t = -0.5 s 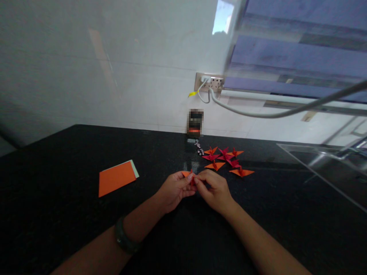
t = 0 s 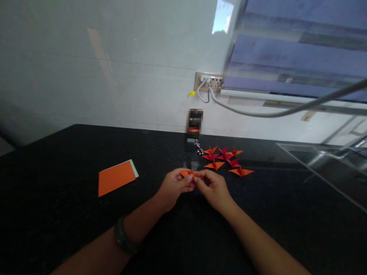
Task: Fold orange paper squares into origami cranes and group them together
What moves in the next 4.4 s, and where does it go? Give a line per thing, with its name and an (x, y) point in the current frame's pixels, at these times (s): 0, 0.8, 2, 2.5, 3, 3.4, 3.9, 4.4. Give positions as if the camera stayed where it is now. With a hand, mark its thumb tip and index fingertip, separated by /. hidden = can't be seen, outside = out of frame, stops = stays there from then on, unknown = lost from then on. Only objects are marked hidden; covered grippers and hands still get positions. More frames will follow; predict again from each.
orange origami crane: (189, 175) (191, 174) (227, 168) stops
left hand: (194, 176)/(192, 173) (195, 178)/(194, 172) (192, 174)/(192, 174) (191, 174)/(192, 175) (168, 148)/(170, 150) (125, 190)/(122, 174) (126, 185)/(120, 179) (115, 183)/(114, 186)
right hand: (195, 179)/(193, 178) (198, 180)/(194, 184) (233, 163)/(235, 173) (236, 166)/(235, 170) (231, 160)/(228, 160) (219, 166)/(217, 166) stops

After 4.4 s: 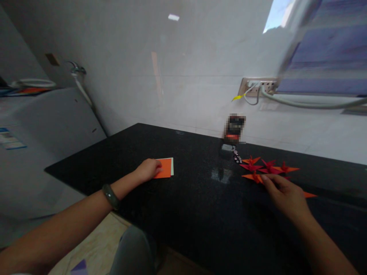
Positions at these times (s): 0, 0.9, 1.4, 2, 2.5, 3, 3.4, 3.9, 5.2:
orange paper square: (161, 168) (162, 168) (162, 167) (184, 168) (242, 178) (232, 182) (231, 174) (230, 174) (235, 184)
left hand: (163, 169)/(161, 171) (164, 170)/(162, 173) (161, 168)/(161, 173) (183, 170)/(182, 173) (239, 188)/(236, 187) (225, 170)/(231, 172) (225, 172)/(230, 169) (223, 170)/(228, 170) (225, 184)/(220, 191)
right hand: (263, 177)/(260, 177) (261, 178)/(259, 178) (262, 178)/(259, 178) (251, 179)/(248, 181) (248, 177)/(246, 182) (238, 192)/(233, 189) (240, 188)/(235, 186) (239, 183)/(238, 191) (238, 184)/(238, 190)

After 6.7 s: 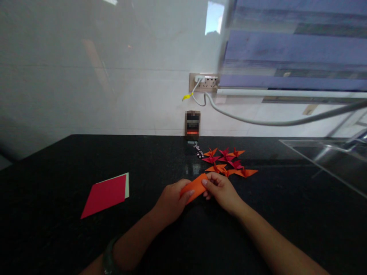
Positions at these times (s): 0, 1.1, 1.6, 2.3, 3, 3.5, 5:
orange paper square: (194, 188) (194, 202) (194, 202) (195, 202) (195, 202) (194, 201) (198, 188)
left hand: (192, 190)/(194, 187) (199, 199)/(204, 200) (200, 199)/(204, 205) (199, 195)/(202, 203) (200, 195)/(202, 206) (194, 191)/(196, 195) (194, 189)/(192, 195)
right hand: (201, 180)/(201, 184) (202, 183)/(195, 178) (202, 182)/(195, 177) (202, 183)/(195, 180) (202, 184)/(196, 183) (203, 183)/(196, 183) (203, 181)/(204, 185)

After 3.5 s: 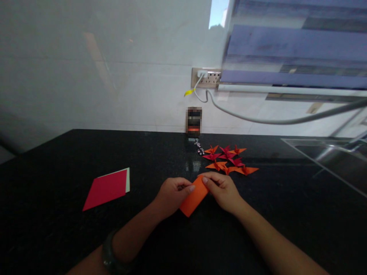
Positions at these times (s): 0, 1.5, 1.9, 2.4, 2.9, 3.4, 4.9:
orange paper square: (194, 196) (198, 184) (194, 192) (195, 194) (194, 187) (193, 184) (191, 183)
left hand: (194, 187)/(196, 191) (194, 184)/(192, 190) (194, 187)/(196, 178) (191, 188)/(194, 192) (188, 180)/(190, 174) (184, 179)/(186, 184) (192, 180)/(197, 180)
right hand: (203, 179)/(197, 179) (203, 177)/(205, 181) (202, 188)/(200, 191) (199, 191)/(197, 194) (205, 188)/(202, 190) (206, 182)/(204, 184) (197, 193)/(193, 191)

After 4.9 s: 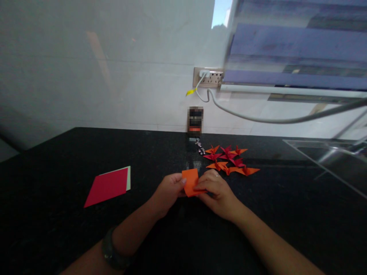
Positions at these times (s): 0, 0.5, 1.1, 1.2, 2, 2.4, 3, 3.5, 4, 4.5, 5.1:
orange paper square: (191, 183) (195, 183) (192, 183) (192, 185) (198, 187) (198, 187) (198, 188) (198, 188) (195, 186) (196, 187) (196, 197)
left hand: (192, 179)/(198, 179) (195, 181)/(201, 179) (193, 180)/(200, 181) (193, 180)/(199, 182) (195, 184)/(202, 183) (195, 185)/(203, 184) (199, 183)/(204, 187) (199, 183)/(204, 187) (194, 179)/(199, 185) (195, 181)/(201, 187) (194, 191)/(196, 197)
right hand: (197, 192)/(193, 191) (200, 181)/(205, 191) (197, 190)/(193, 192) (196, 196)/(191, 197) (200, 182)/(203, 187) (199, 182)/(203, 188) (198, 183)/(201, 189) (198, 184)/(199, 189) (202, 178)/(203, 184) (201, 177)/(203, 184) (198, 187)/(197, 192)

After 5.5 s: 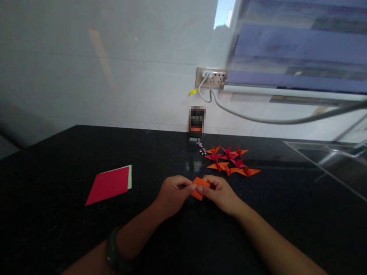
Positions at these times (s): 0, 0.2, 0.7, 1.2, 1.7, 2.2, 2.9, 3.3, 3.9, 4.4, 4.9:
orange paper square: (200, 188) (199, 186) (199, 182) (199, 197) (197, 196) (197, 197) (204, 190) (199, 202) (201, 200) (199, 196) (190, 178)
left hand: (197, 186)/(196, 190) (195, 184)/(196, 189) (195, 184)/(194, 190) (201, 190)/(199, 188) (192, 186)/(198, 189) (193, 185)/(195, 189) (193, 187)/(195, 192) (196, 191)/(197, 198) (195, 190)/(197, 197) (194, 186)/(197, 192) (185, 172)/(186, 178)
right hand: (197, 187)/(200, 191) (198, 185)/(202, 189) (203, 178)/(206, 183) (200, 187)/(201, 193) (200, 189)/(200, 194) (201, 189)/(201, 194) (208, 179)/(207, 183) (203, 190)/(202, 194) (204, 182)/(203, 186) (202, 186)/(202, 192) (208, 179)/(208, 185)

